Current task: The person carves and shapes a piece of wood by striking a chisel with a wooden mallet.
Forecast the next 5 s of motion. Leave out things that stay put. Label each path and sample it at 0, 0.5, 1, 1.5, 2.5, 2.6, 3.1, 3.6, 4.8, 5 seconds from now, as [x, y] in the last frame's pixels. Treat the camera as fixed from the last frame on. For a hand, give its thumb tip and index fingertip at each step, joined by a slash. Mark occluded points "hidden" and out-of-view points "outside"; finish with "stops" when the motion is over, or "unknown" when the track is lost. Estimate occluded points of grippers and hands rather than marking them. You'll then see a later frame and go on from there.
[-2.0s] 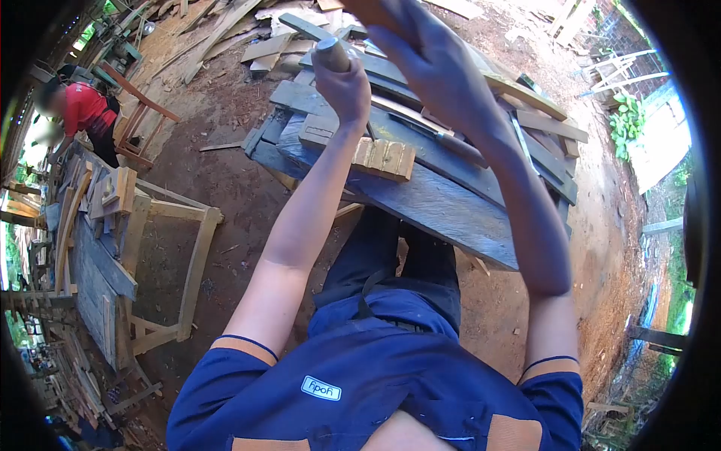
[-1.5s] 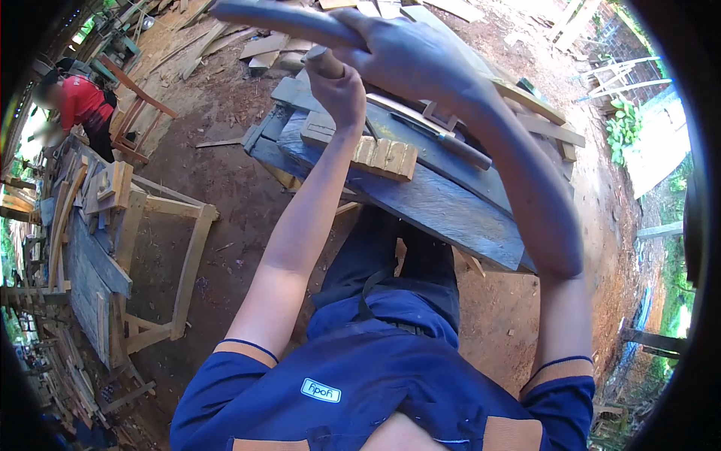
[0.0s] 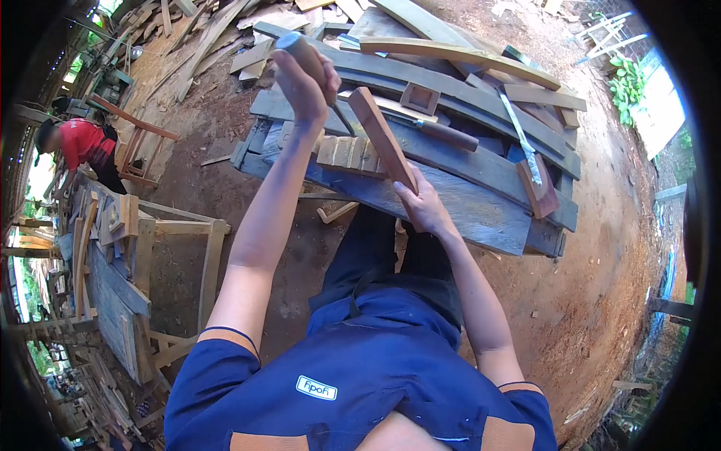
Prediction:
wooden-handled chisel: [315, 81] [348, 101] [399, 117] [403, 123] [373, 114] [330, 100] [321, 104] [357, 93] [407, 130] [406, 129]
reddish-brown wooden bar mallet: [382, 140] [386, 146] [510, 137] [528, 141] [471, 157] [469, 162] [471, 168] [488, 125] [462, 118] [481, 118]
left hand: [266, 55]/[318, 57] [377, 82]/[373, 91] [437, 114]/[427, 94] [442, 125]/[433, 109] [409, 102]/[397, 92] [352, 77]/[347, 78] [335, 78]/[332, 85] [389, 75]/[382, 67] [444, 139]/[442, 118] [438, 138]/[439, 113]
right hand: [396, 184]/[402, 160] [396, 184]/[402, 161] [493, 189]/[489, 181] [489, 206]/[495, 178] [456, 209]/[471, 186] [455, 215]/[470, 194] [457, 217]/[470, 197] [477, 188]/[489, 167] [464, 171]/[471, 151] [469, 168]/[479, 143]

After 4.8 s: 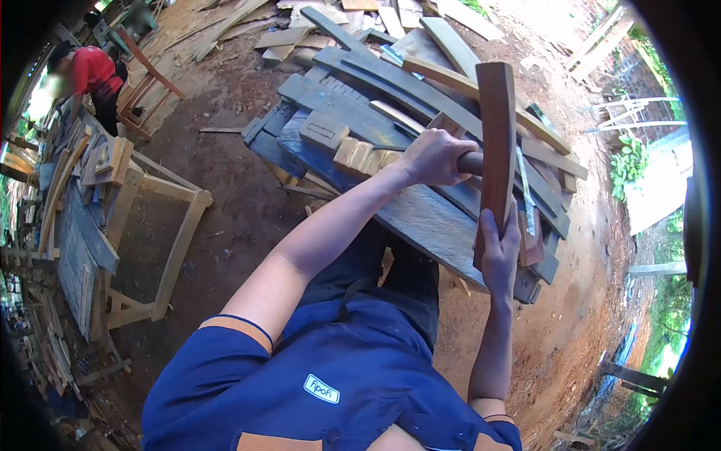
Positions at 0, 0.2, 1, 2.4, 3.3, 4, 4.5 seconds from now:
wooden-handled chisel: [439, 158] [438, 156] [352, 98] [433, 155] [341, 100] [424, 152] [431, 160]
reddish-brown wooden bar mallet: [497, 163] [515, 169] [483, 198] [550, 188] [471, 191] [568, 197] [490, 191]
left hand: [470, 175]/[474, 157] [464, 173]/[472, 152] [374, 75]/[365, 79] [461, 168]/[460, 152] [361, 77]/[352, 80] [451, 166]/[452, 147] [462, 179]/[464, 160]
right hand: [487, 211]/[494, 194] [494, 209]/[505, 189] [474, 246]/[489, 219] [493, 229]/[510, 208] [456, 241]/[473, 213] [500, 253]/[507, 228] [470, 243]/[483, 226]

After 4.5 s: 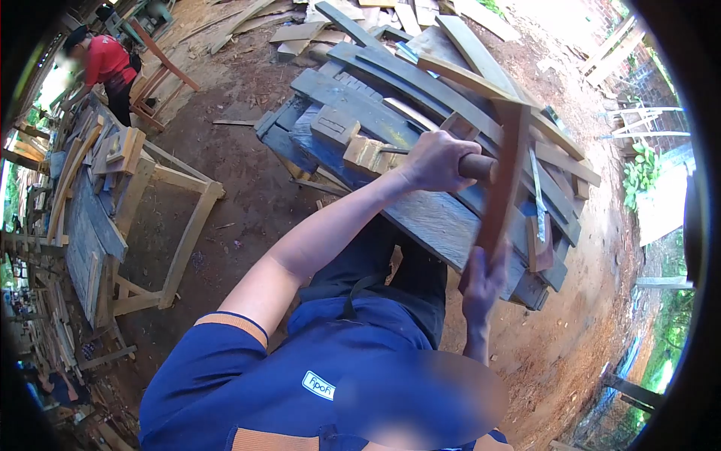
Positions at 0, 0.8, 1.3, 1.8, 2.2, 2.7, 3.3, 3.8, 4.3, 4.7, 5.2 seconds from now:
wooden-handled chisel: [443, 160] [375, 92] [392, 106] [396, 110] [394, 111] [403, 119] [430, 148] [428, 153] [375, 106] [383, 110] [435, 153]
reddish-brown wooden bar mallet: [501, 194] [498, 207] [497, 209] [496, 197] [483, 196] [529, 183] [483, 154] [502, 194] [495, 206] [494, 206] [483, 165]
left hand: [473, 181]/[476, 161] [403, 77]/[397, 80] [425, 98]/[414, 104] [431, 103]/[415, 108] [429, 104]/[415, 108] [437, 112]/[427, 113] [470, 160]/[463, 143] [460, 163]/[453, 148] [405, 89]/[397, 100] [413, 96]/[402, 103] [466, 167]/[462, 150]
right hand: [478, 247]/[493, 230] [474, 253]/[488, 234] [472, 254]/[487, 234] [470, 248]/[487, 225] [460, 249]/[478, 224] [483, 244]/[499, 221] [466, 220]/[490, 192] [472, 244]/[490, 223] [471, 252]/[486, 232] [471, 254]/[486, 233] [474, 228]/[486, 207]

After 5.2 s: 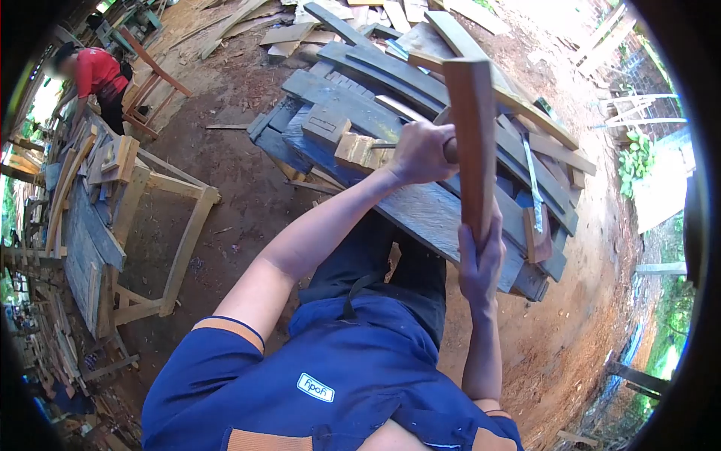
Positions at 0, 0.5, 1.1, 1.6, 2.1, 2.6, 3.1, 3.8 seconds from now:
wooden-handled chisel: [428, 148] [392, 109] [361, 99] [387, 116] [413, 135] [346, 102] [371, 106] [431, 156]
reddish-brown wooden bar mallet: [477, 158] [503, 181] [497, 195] [579, 193] [469, 147] [476, 193] [466, 202] [494, 172]
left hand: [460, 161]/[455, 144] [419, 97]/[416, 98] [386, 79]/[379, 87] [420, 109]/[412, 107] [451, 146]/[448, 127] [370, 77]/[361, 88] [403, 91]/[392, 101] [463, 166]/[463, 148]
right hand: [470, 221]/[482, 199] [469, 233]/[485, 213] [474, 247]/[485, 233] [507, 229]/[518, 203] [453, 219]/[474, 191] [458, 242]/[469, 224] [452, 248]/[464, 227] [477, 230]/[493, 212]

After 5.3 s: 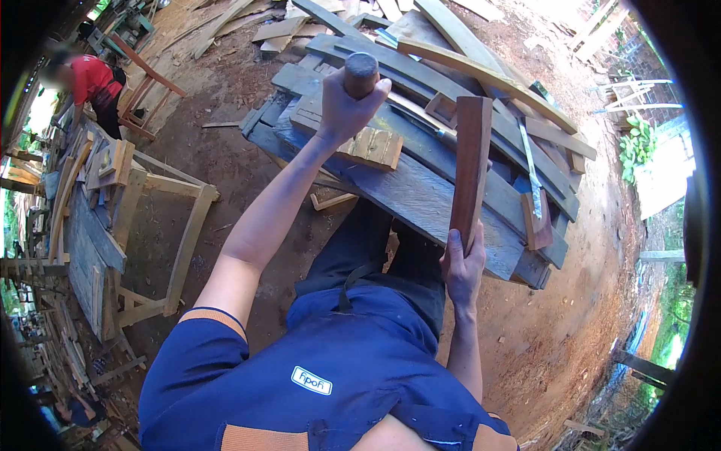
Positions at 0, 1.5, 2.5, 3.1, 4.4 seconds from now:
wooden-handled chisel: [357, 97] [404, 126] [350, 97] [405, 137] [315, 85]
reddish-brown wooden bar mallet: [467, 183] [466, 140] [466, 184] [570, 177] [474, 187]
left hand: [384, 82]/[375, 88] [444, 131]/[437, 116] [380, 80]/[370, 87] [438, 144]/[433, 129] [336, 60]/[331, 67]
right hand: [454, 229]/[464, 210] [448, 201]/[462, 184] [453, 230]/[460, 216] [498, 211]/[507, 184] [449, 236]/[454, 229]

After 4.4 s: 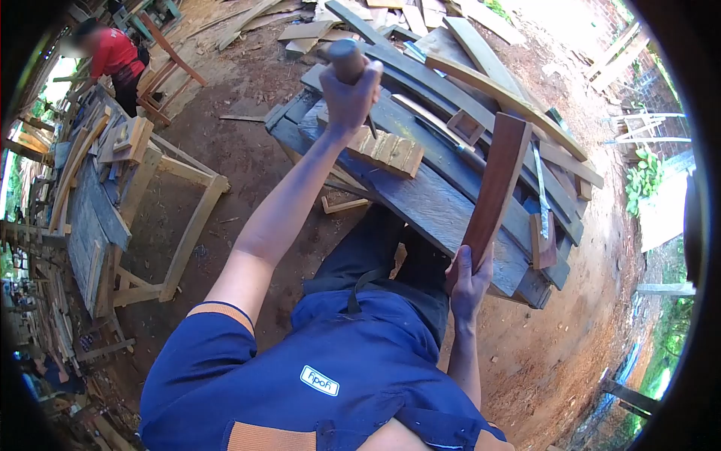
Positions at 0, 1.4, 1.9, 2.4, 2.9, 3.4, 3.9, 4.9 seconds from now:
wooden-handled chisel: [355, 86] [383, 112] [387, 108] [400, 117] [432, 156] [387, 98] [381, 103] [387, 108]
reddish-brown wooden bar mallet: [491, 201] [477, 189] [573, 158] [444, 113] [492, 179] [505, 208] [487, 202] [479, 193]
left hand: [378, 65]/[372, 71] [409, 97]/[403, 105] [419, 100]/[411, 97] [436, 113]/[431, 105] [462, 167]/[457, 152] [416, 88]/[412, 92] [408, 93]/[399, 100] [411, 94]/[406, 101]
right hand: [465, 245]/[468, 239] [457, 237]/[462, 226] [499, 201]/[506, 177] [456, 191]/[474, 159] [470, 222]/[476, 210] [485, 241]/[483, 237] [472, 240]/[473, 233] [466, 234]/[471, 221]

